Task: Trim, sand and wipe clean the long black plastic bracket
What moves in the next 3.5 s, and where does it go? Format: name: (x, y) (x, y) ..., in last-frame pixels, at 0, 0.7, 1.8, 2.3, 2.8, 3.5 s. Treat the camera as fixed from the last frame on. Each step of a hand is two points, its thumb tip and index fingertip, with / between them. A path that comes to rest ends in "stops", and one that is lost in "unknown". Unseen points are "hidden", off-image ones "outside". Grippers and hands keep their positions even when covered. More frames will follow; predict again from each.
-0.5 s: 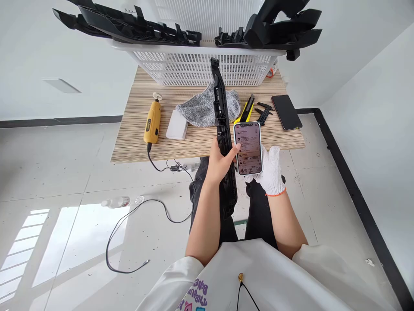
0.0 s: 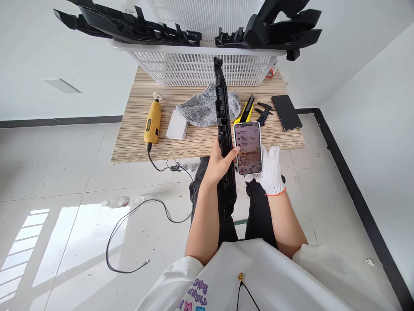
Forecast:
smartphone in a pale case: (248, 148) (249, 148) (278, 148) (279, 153) (267, 136) (268, 131)
black caliper: (263, 117) (263, 117) (263, 117) (263, 117) (253, 114) (250, 114)
left hand: (239, 145)/(231, 137) (238, 145)/(233, 137) (235, 142)/(230, 140) (235, 142)/(230, 140) (234, 141)/(226, 142) (226, 141)/(221, 142)
right hand: (277, 143)/(246, 143) (277, 143)/(247, 143) (276, 166)/(279, 160) (276, 172)/(280, 167) (265, 151)/(272, 163) (237, 163)/(233, 167)

